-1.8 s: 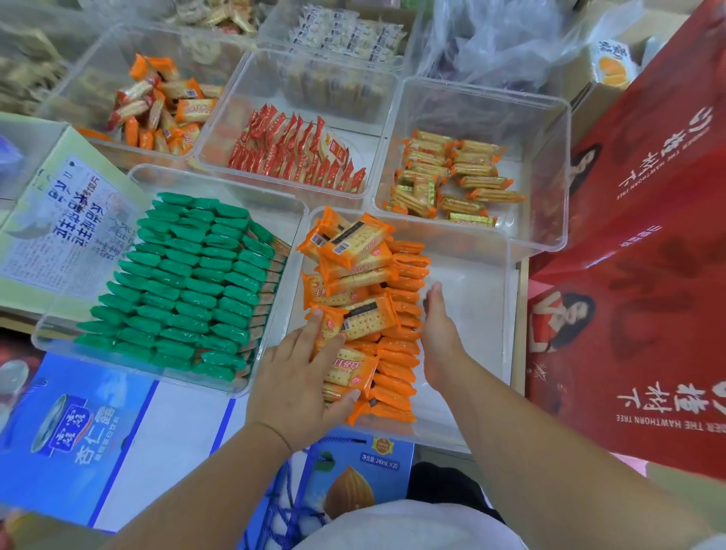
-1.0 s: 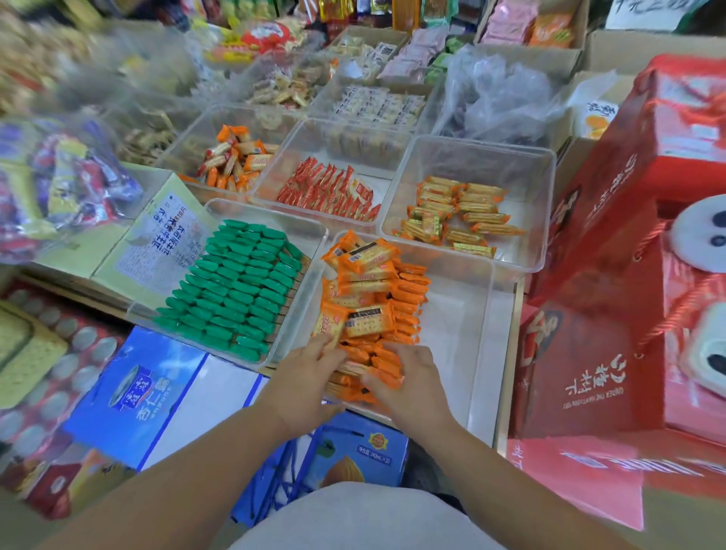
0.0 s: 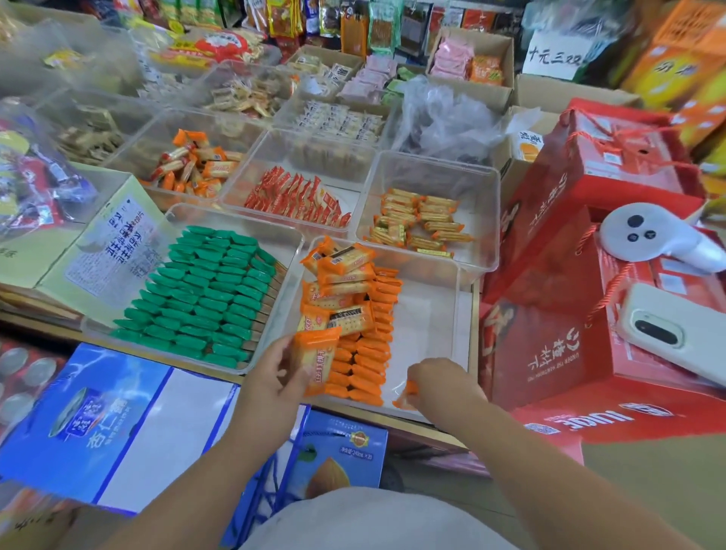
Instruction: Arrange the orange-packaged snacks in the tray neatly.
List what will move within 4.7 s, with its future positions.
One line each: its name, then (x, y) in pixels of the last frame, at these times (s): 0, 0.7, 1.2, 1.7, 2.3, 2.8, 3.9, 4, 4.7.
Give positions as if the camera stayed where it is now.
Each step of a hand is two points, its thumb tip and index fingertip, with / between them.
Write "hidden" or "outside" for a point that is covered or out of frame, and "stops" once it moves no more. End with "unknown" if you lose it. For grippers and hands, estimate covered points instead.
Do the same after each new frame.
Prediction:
orange cracker packet: (316, 357) (322, 369) (381, 371) (402, 379) (407, 393) stops
orange cracker packet: hidden hidden (345, 369) (312, 375) (362, 356) (401, 331) (394, 380) (395, 380) (404, 382)
orange cracker packet: (314, 322) (314, 322) (314, 322) (314, 322) (314, 322) (314, 322) (315, 322) (313, 328) (298, 378)
left hand: (309, 363)/(310, 334) (317, 361)/(316, 341) (351, 354)/(351, 341) (303, 356)/(310, 349) (356, 348)/(362, 333) (368, 364)/(349, 305) (318, 344)/(330, 328) (318, 347)/(328, 333) (285, 381)/(281, 370)
right hand: (412, 388)/(415, 384) (396, 367)/(389, 357) (388, 351)/(385, 337) (410, 373)/(401, 371) (379, 336)/(361, 339) (407, 331)/(401, 326) (380, 382)/(383, 364) (381, 370)/(387, 355) (349, 319)/(367, 310)

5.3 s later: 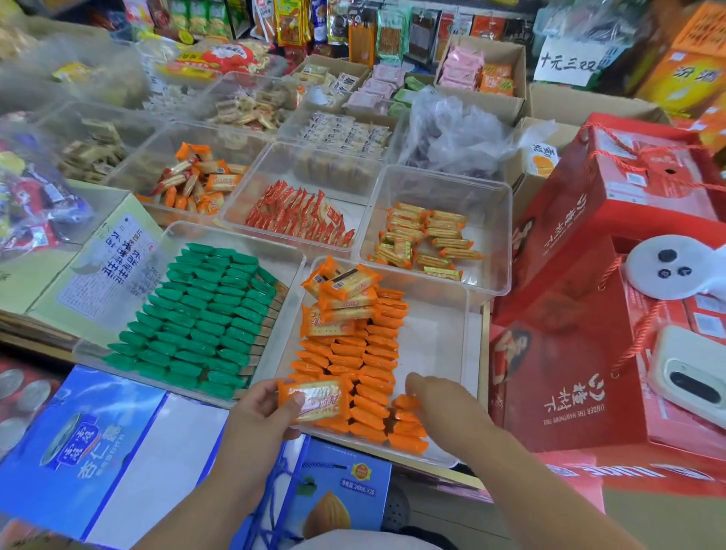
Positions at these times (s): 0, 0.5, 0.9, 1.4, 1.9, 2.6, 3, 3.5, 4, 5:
orange cracker packet: (314, 401) (318, 403) (328, 406) (420, 366) (426, 392) (412, 392) stops
orange cracker packet: hidden hidden hidden hidden hidden hidden (381, 321) (405, 405) (432, 348) (409, 373)
orange cracker packet: hidden hidden hidden hidden hidden hidden (375, 326) (381, 432) (337, 398) (403, 351)
orange cracker packet: hidden hidden hidden hidden hidden hidden (372, 316) (369, 397) (315, 385) (358, 352)
left hand: (299, 396)/(296, 383) (305, 398)/(300, 386) (318, 396)/(313, 381) (421, 367)/(427, 352) (422, 401)/(431, 383) (348, 315)/(373, 274) (383, 351)/(391, 300) (396, 419)/(387, 371) (335, 388)/(329, 360) (363, 355)/(361, 333)
right hand: (425, 401)/(418, 394) (381, 434)/(387, 390) (384, 427)/(397, 398) (437, 421)/(441, 378) (439, 430)/(439, 385) (416, 396)/(425, 367) (416, 394)/(427, 361) (389, 410)/(400, 355) (440, 351)/(436, 344) (408, 341)/(408, 327)

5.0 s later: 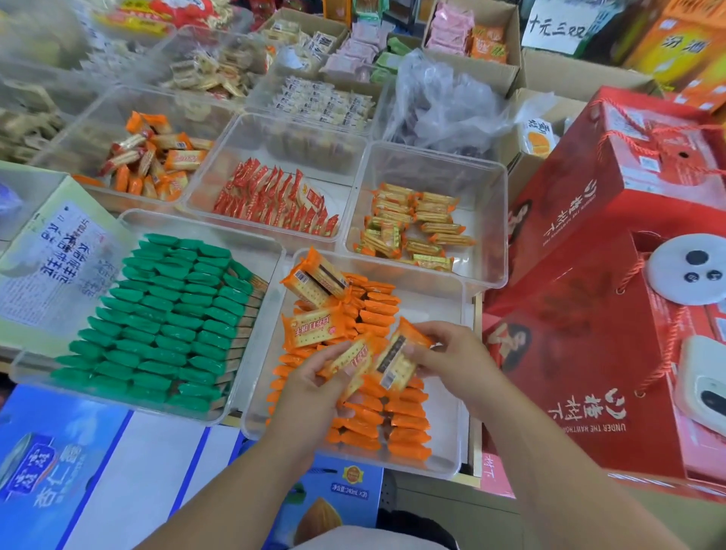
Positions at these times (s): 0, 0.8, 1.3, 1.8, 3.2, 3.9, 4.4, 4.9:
orange cracker packet: (351, 363) (347, 377) (404, 332) (395, 353) (406, 358) stops
orange cracker packet: (316, 328) (316, 328) (322, 322) (332, 319) (410, 336) (412, 346) stops
small bunch of orange cracker packets: (316, 279) (316, 279) (316, 279) (331, 279) (297, 387) (355, 369) (415, 309) (403, 323)
left hand: (355, 365)/(353, 340) (332, 377)/(342, 352) (334, 325)/(316, 290) (334, 325)/(330, 252) (309, 400)/(296, 379) (365, 392)/(359, 359) (315, 374)/(285, 318) (311, 384)/(289, 334)
right hand: (404, 346)/(403, 331) (379, 341)/(369, 340) (424, 339)/(407, 320) (404, 367)/(400, 357) (422, 342)/(412, 341) (342, 399)/(339, 333) (417, 307)/(419, 294) (401, 331)/(400, 322)

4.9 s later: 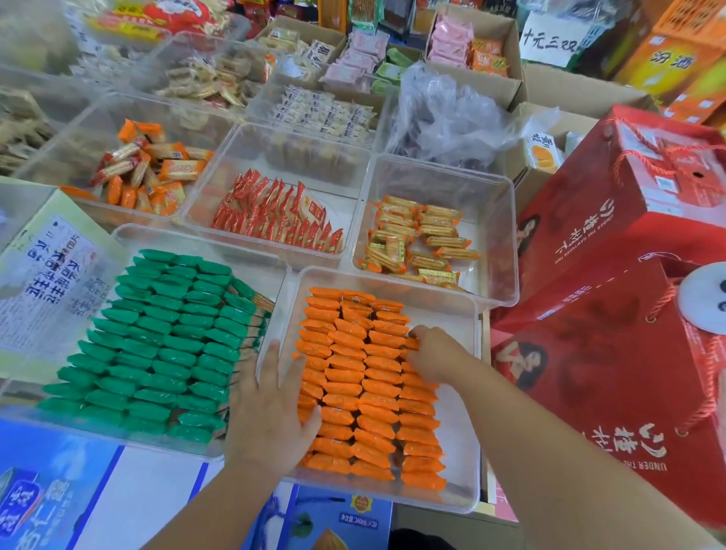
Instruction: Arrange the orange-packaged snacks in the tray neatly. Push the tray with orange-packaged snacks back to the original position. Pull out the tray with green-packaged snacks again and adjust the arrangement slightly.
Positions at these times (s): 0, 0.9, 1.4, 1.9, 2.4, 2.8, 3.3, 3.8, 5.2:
left hand: (319, 411)/(295, 357) (283, 374)/(264, 329) (280, 373)/(270, 327) stops
right hand: (411, 351)/(409, 341) (440, 380)/(404, 410) (427, 372)/(393, 403) (403, 368)/(378, 398) (440, 317)/(419, 340) (407, 333)/(394, 348) (413, 310)/(408, 322) (386, 294)/(380, 310) (366, 336)/(364, 315)

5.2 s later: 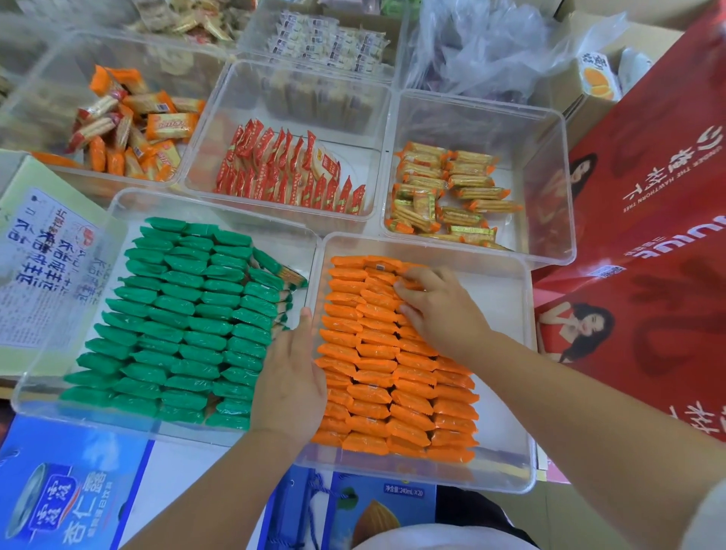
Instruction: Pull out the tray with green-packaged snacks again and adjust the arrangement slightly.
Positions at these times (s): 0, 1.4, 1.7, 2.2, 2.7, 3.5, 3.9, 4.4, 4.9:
right hand: (403, 307)/(398, 284) (403, 304)/(410, 269) (456, 268)/(444, 270) (437, 301)/(433, 321) (443, 297)/(437, 316) (425, 276)/(429, 309) (470, 313)/(454, 320) (472, 325)/(475, 335) (437, 374)/(426, 379)

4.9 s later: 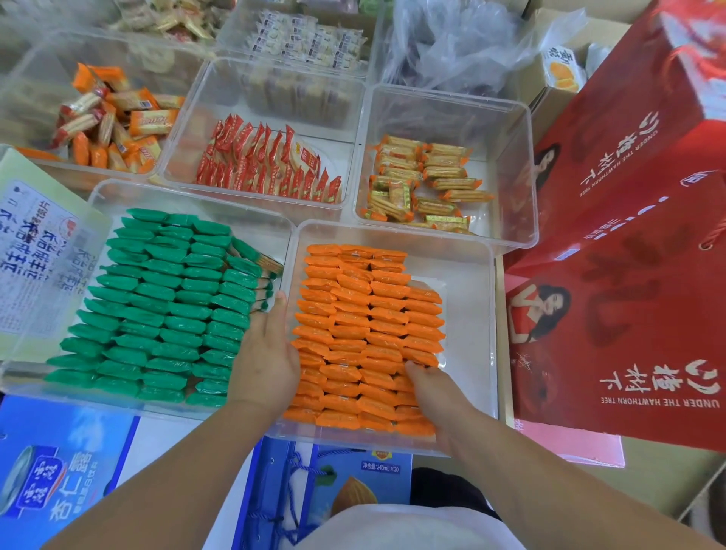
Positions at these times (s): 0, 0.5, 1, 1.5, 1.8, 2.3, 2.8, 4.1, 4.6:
clear tray of green snack packets: (161, 303) (161, 303) (161, 303) (161, 303) (161, 303) (161, 303) (161, 303) (176, 307) (166, 303)
left hand: (287, 340)/(279, 293) (286, 339)/(277, 294) (287, 339)/(277, 294) (289, 337)/(278, 289) (297, 344)/(274, 291) (150, 451)/(143, 392) (72, 383)/(59, 353) (96, 305)/(88, 266) (103, 295)/(68, 245)
right hand: (407, 352)/(399, 359) (436, 331)/(423, 348) (428, 295)/(417, 292) (409, 297)/(433, 291) (394, 338)/(430, 317) (265, 417)/(289, 377) (183, 415)/(203, 385) (233, 318)/(252, 336) (225, 299)/(274, 321)

